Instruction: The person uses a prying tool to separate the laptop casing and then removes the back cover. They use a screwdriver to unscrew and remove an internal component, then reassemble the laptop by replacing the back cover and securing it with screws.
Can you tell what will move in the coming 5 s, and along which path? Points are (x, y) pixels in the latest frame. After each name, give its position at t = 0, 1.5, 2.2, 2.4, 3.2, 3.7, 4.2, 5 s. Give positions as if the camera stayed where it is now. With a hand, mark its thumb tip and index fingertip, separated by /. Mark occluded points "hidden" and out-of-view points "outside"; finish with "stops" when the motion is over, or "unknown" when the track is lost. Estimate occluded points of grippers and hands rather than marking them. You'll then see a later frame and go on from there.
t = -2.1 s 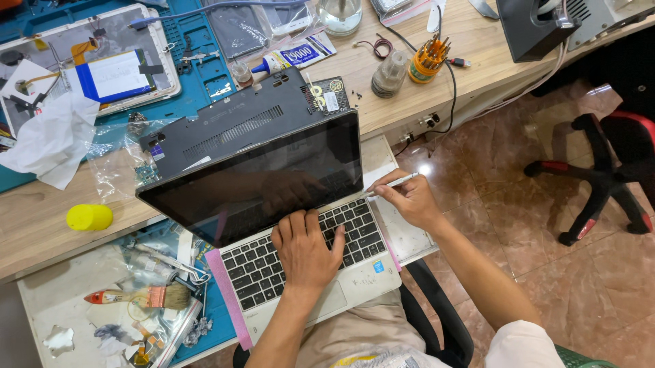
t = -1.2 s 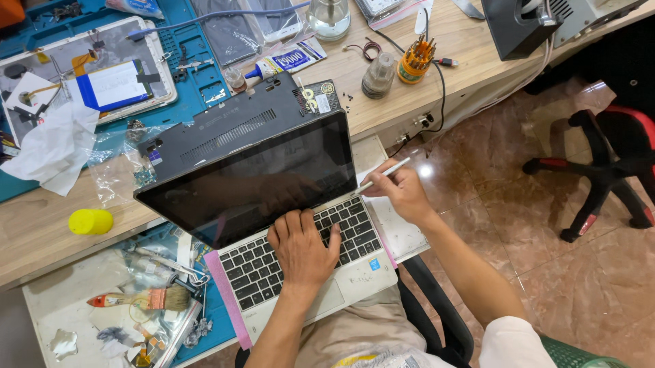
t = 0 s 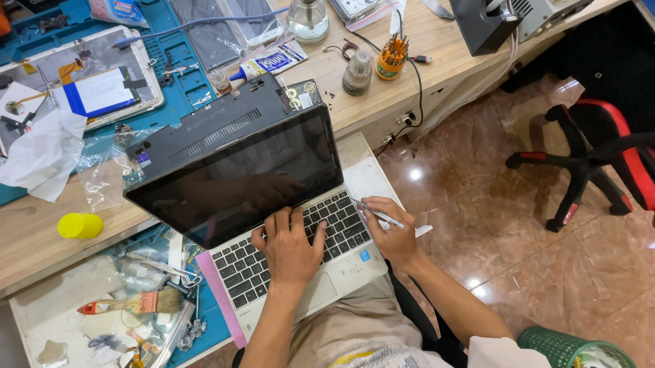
thin silver prying tool: (381, 216) (388, 188) (388, 235) (370, 253) (412, 200) (369, 198) (364, 199) (369, 228)
left hand: (322, 223)/(299, 210) (322, 223)/(299, 212) (322, 223)/(299, 213) (321, 221)/(299, 212) (319, 222)/(299, 212) (317, 222)/(298, 212) (316, 225)/(299, 212) (179, 233)/(95, 226)
right hand: (363, 207)/(366, 206) (376, 189)/(378, 186) (369, 221)/(372, 222) (360, 231)/(363, 232) (400, 193)/(399, 194) (367, 209)/(371, 189) (366, 211)/(369, 190) (355, 300)/(335, 263)

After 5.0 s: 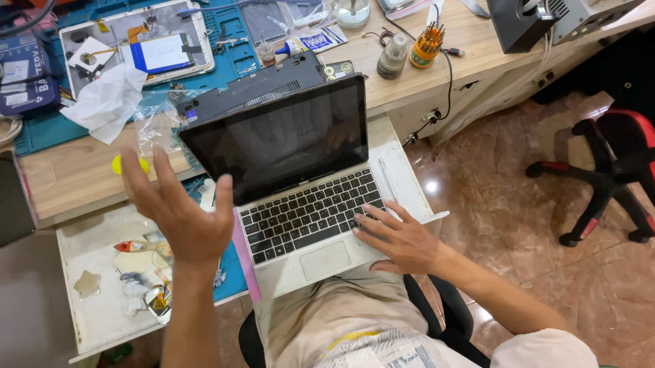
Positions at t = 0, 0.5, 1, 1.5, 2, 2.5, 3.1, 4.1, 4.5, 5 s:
silver and black laptop: (302, 204) (313, 208) (316, 226) (316, 226) (310, 217) (305, 203) (291, 178) (312, 229) stops
left hand: (225, 172)/(161, 149) (265, 193)/(253, 183) (303, 287)/(308, 283) (292, 286)/(295, 274) (267, 269)/(228, 224) (245, 227)/(195, 200) (228, 220)/(207, 199) (264, 243)/(231, 219) (263, 253)/(227, 231) (276, 254)/(243, 232)
right hand: (369, 271)/(355, 232) (365, 266)/(356, 240) (390, 255)/(389, 251) (385, 248)/(378, 240) (389, 231)/(381, 204) (377, 205)/(376, 182) (371, 109)/(374, 100) (352, 171)/(360, 136) (393, 168)/(388, 153) (369, 225)/(364, 207)

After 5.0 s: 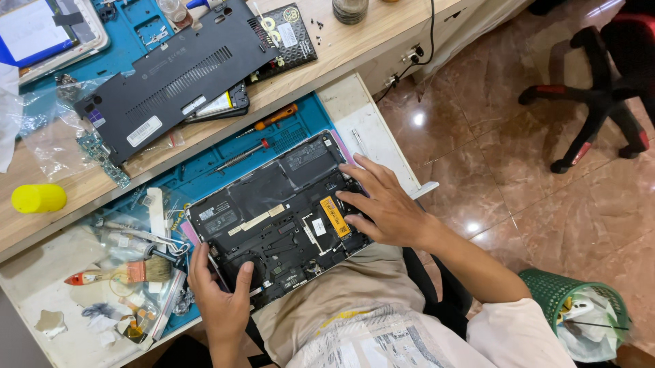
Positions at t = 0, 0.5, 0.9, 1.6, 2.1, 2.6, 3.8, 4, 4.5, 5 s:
silver screwdriver with red cap: (243, 155) (243, 155) (243, 155) (243, 155) (243, 155) (243, 155) (238, 159) (238, 159) (371, 204) (381, 252)
left hand: (246, 264)/(204, 244) (245, 267)/(204, 247) (245, 267)/(204, 246) (245, 266)/(205, 248) (246, 264)/(206, 247) (245, 266)/(207, 248) (239, 269)/(201, 251) (240, 270)/(202, 252) (240, 274)/(199, 259) (246, 269)/(215, 250)
right hand: (347, 216)/(339, 197) (346, 232)/(338, 213) (345, 250)/(345, 217) (384, 224)/(382, 175) (387, 205)/(379, 199) (387, 195)/(381, 196) (259, 151)/(252, 157) (252, 150)/(235, 151) (377, 211)/(373, 198) (373, 250)/(375, 250)

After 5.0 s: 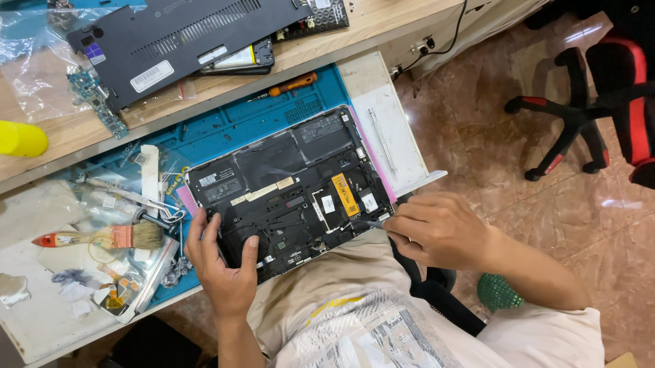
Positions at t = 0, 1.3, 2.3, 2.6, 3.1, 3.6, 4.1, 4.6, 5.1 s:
silver screwdriver with red cap: (397, 229) hidden hidden hidden hidden hidden hidden (405, 214) (407, 193)
left hand: (252, 238)/(218, 217) (252, 237)/(221, 218) (253, 240)/(221, 219) (255, 239)/(221, 218) (254, 240)/(221, 218) (254, 239)/(221, 218) (255, 240)/(223, 219) (318, 241)/(310, 212) (326, 203)/(328, 183)
right hand: (389, 227)/(391, 227) (381, 222)/(371, 231) (394, 218)/(351, 214) (373, 239)/(364, 209) (372, 240)/(367, 207) (368, 233)/(378, 214) (388, 217)/(401, 223) (401, 222)/(410, 212) (401, 195)/(400, 193)

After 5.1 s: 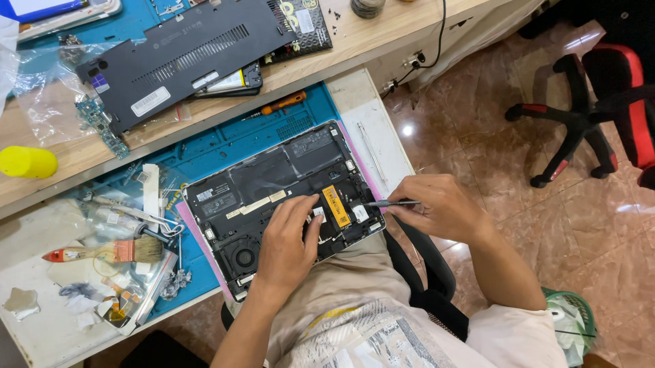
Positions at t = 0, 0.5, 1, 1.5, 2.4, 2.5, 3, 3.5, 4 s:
silver screwdriver with red cap: (394, 203) (390, 204) (394, 197) (421, 176) (394, 220) (387, 220) (385, 223) (379, 226) (379, 225)
left hand: (317, 215)/(318, 195) (328, 216)/(327, 195) (356, 199)/(354, 195) (345, 71)/(356, 59) (351, 94)/(352, 92) (347, 158)/(346, 162) (337, 210)/(338, 208) (335, 211)/(338, 209) (331, 208)/(346, 204)
right hand: (388, 206)/(387, 203) (386, 205)/(384, 203) (391, 199)/(391, 197) (415, 180)/(419, 175) (392, 226)/(398, 221) (390, 221)/(390, 220) (384, 223)/(386, 223) (380, 228)/(381, 228) (381, 226)/(387, 228)

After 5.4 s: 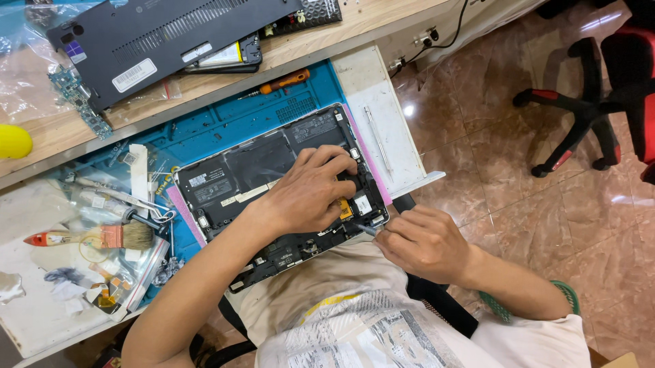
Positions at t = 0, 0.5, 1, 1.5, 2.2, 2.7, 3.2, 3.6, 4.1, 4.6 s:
silver screwdriver with red cap: (377, 234) (376, 236) (380, 237) (409, 239) (458, 195) (447, 175) (437, 168) (443, 162) stops
orange SSD card: (343, 206) (343, 206) (342, 205) (342, 207) (333, 220) (223, 214) (320, 90) outside outside outside
left hand: (332, 198)/(345, 200) (329, 201)/(349, 200) (335, 218)/(350, 204) (340, 221)/(351, 211) (334, 239)/(346, 223) (235, 229)/(227, 198) (318, 100)/(318, 74) outside (309, 11)/outside (331, 9)/outside
right hand: (377, 232)/(381, 238) (376, 235)/(382, 243) (381, 235)/(388, 246) (409, 242)/(413, 244) (456, 197)/(463, 192) (446, 174)/(454, 172) (432, 171)/(440, 164) (447, 164)/(450, 158) (441, 163)/(444, 157) (442, 163)/(445, 157)

